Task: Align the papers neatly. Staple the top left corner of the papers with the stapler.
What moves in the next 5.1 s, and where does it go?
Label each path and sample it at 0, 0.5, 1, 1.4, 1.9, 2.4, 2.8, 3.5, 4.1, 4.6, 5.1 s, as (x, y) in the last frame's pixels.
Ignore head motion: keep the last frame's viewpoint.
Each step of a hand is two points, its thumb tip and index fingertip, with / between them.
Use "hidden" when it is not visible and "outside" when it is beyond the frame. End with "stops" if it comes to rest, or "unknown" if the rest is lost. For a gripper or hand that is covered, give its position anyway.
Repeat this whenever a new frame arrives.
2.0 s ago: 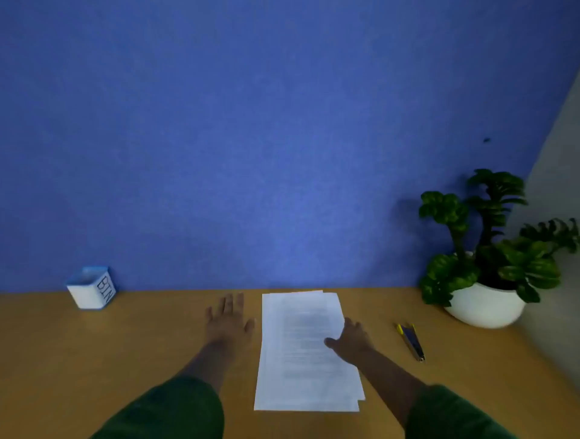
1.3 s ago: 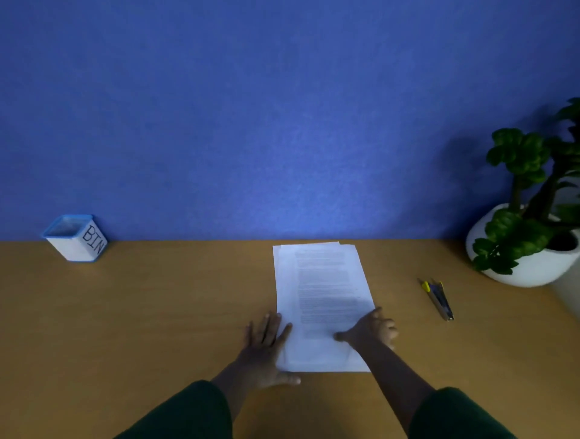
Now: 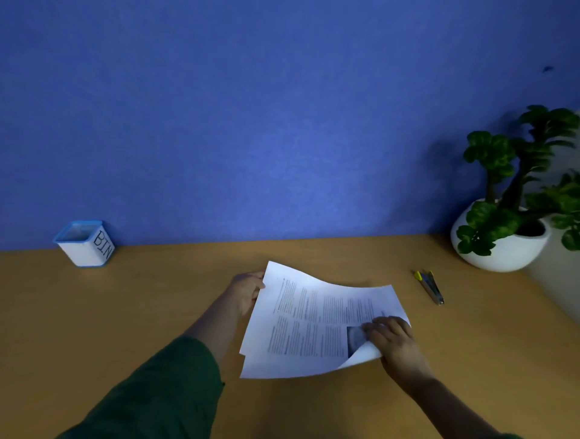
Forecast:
stack of printed papers: (317, 324) (321, 334) (337, 334) (341, 338) (340, 337) (338, 341) (339, 338) (314, 356) (295, 358) (296, 361) (295, 352)
metal stapler with yellow tip: (430, 286) (430, 286) (431, 287) (428, 285) (379, 258) (405, 262) (416, 311) (356, 311) (346, 328) (311, 287) (307, 290)
left hand: (262, 291)/(272, 278) (279, 296)/(271, 296) (298, 341)/(276, 310) (293, 351)/(277, 317) (296, 352)/(277, 320) (301, 355)/(278, 321) (342, 352)/(300, 324) (289, 356)/(279, 306) (313, 317)/(289, 285) (310, 313)/(291, 281) (310, 311)/(290, 281)
right hand: (383, 343)/(368, 336) (380, 365)/(370, 344) (436, 304)/(448, 302) (430, 300)/(437, 303) (383, 273)/(380, 274) (412, 278)/(405, 277) (428, 292)/(423, 297) (356, 321)/(359, 315) (340, 327)/(344, 330) (315, 290)/(310, 280) (309, 289)/(305, 278)

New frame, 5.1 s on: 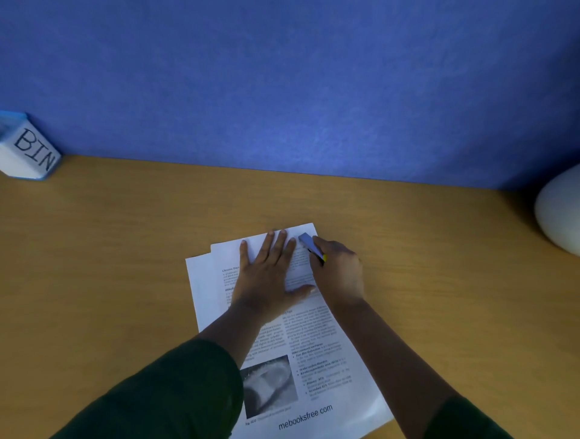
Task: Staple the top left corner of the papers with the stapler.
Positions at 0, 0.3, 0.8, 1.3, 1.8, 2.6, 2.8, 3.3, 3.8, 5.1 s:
metal stapler with yellow tip: (313, 247) (312, 245) (327, 248) (315, 249) (323, 249) (317, 247) (328, 242) (316, 249) (327, 244) (319, 245)
right hand: (316, 250)/(312, 233) (314, 249)/(315, 232) (322, 251)/(326, 242) (313, 255)/(317, 243) (318, 252)/(324, 237) (312, 253)/(315, 244) (320, 245)/(328, 242) (310, 253)/(317, 247) (318, 245)/(328, 244) (311, 247)/(319, 246)

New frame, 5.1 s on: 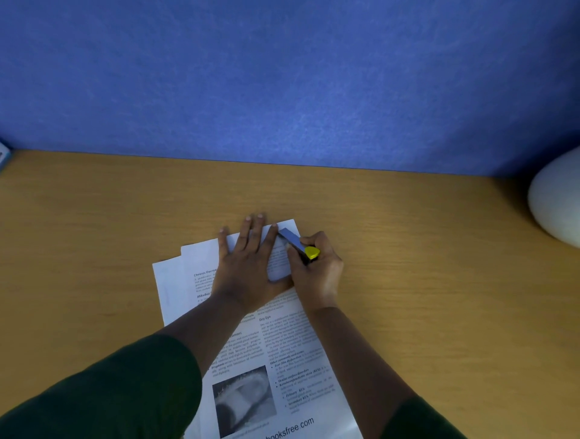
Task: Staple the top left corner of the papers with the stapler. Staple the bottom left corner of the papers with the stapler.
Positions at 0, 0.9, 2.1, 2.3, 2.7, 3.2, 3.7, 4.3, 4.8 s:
stack of printed papers: (258, 337) (258, 337) (288, 349) (291, 345) (338, 264) (408, 286) stops
metal stapler with yellow tip: (299, 243) (310, 240) (383, 299) (385, 290) (384, 279) (437, 323) (426, 386) (391, 387) (389, 380)
left hand: (296, 274)/(273, 221) (297, 274)/(272, 221) (270, 276)/(243, 220) (256, 262)/(243, 252) (283, 282)/(279, 281) (330, 318)/(330, 335) (354, 355)/(381, 315) (351, 372)/(384, 315) (345, 375)/(385, 312)
right hand: (291, 246)/(299, 245) (301, 239)/(312, 240) (366, 286)/(385, 298) (370, 280)/(390, 291) (370, 271)/(387, 282) (423, 313)/(444, 329) (406, 375)/(430, 387) (375, 384)/(394, 387) (371, 377)/(394, 386)

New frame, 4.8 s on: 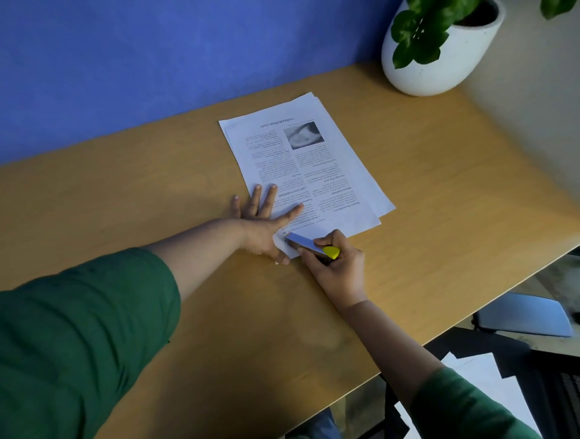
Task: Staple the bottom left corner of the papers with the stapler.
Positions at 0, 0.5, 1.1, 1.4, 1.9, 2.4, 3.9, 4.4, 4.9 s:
metal stapler with yellow tip: (313, 246) (317, 249) (317, 246) (318, 248) (312, 247) (322, 244) (313, 250) (327, 244) (308, 256)
right hand: (300, 252)/(317, 248) (305, 249)/(322, 250) (309, 243)/(328, 246) (306, 247)/(325, 250) (302, 248)/(320, 249) (311, 241)/(328, 245) (302, 250)/(320, 253) (317, 241)/(336, 247) (300, 259)/(317, 258)

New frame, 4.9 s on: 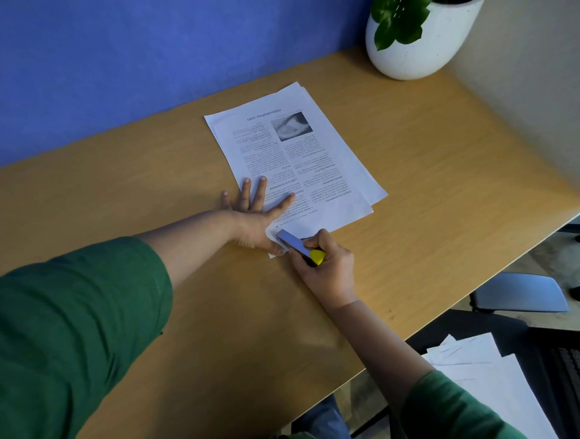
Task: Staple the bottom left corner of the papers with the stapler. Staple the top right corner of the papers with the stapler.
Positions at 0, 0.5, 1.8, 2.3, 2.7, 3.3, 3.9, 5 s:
stack of printed papers: (291, 162) (292, 161) (291, 161) (292, 165) (291, 169) (294, 169) (280, 164) (269, 215)
metal stapler with yellow tip: (301, 247) (302, 248) (303, 260) (382, 224) (403, 217) (403, 223) (395, 213) (325, 149)
left hand: (286, 256)/(292, 193) (286, 256)/(292, 194) (282, 255)/(292, 192) (280, 267)/(290, 192) (283, 260)/(287, 191) (266, 219)/(287, 183) (271, 188)/(270, 203) (234, 157)/(246, 172)
right hand: (293, 251)/(310, 249) (294, 252)/(308, 251) (294, 258)/(301, 255) (369, 217)/(382, 224) (404, 207)/(420, 218) (398, 213)/(409, 220) (394, 203)/(397, 206) (292, 161)/(312, 131)

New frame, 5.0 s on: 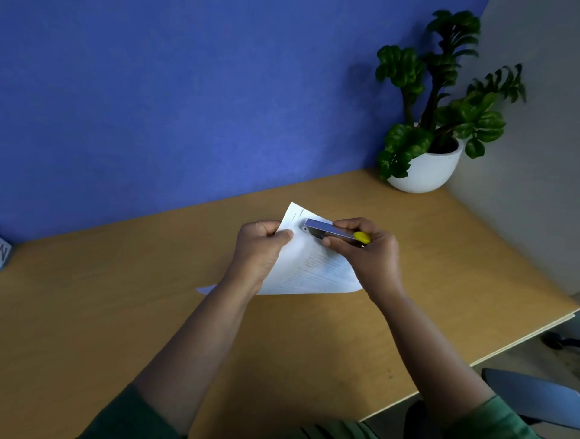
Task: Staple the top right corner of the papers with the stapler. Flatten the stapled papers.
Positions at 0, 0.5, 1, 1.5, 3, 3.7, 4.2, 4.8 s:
stack of printed papers: (304, 267) (309, 266) (301, 270) (304, 271) (265, 292) (263, 297) stops
metal stapler with yellow tip: (336, 233) (338, 223) (330, 220) (329, 217) (332, 258) stops
left hand: (290, 232)/(294, 241) (293, 223)/(279, 240) (290, 216)/(284, 229) (289, 218)/(294, 226) (219, 255)/(225, 259) (222, 254)/(229, 263) (224, 250)/(229, 260) (224, 242)/(221, 259)
right hand: (321, 237)/(333, 224) (329, 230)/(330, 217) (321, 230)/(321, 216) (319, 231)/(326, 217) (332, 254)/(337, 258) (238, 251)/(237, 254) (237, 246)/(238, 245) (238, 239)/(245, 240)

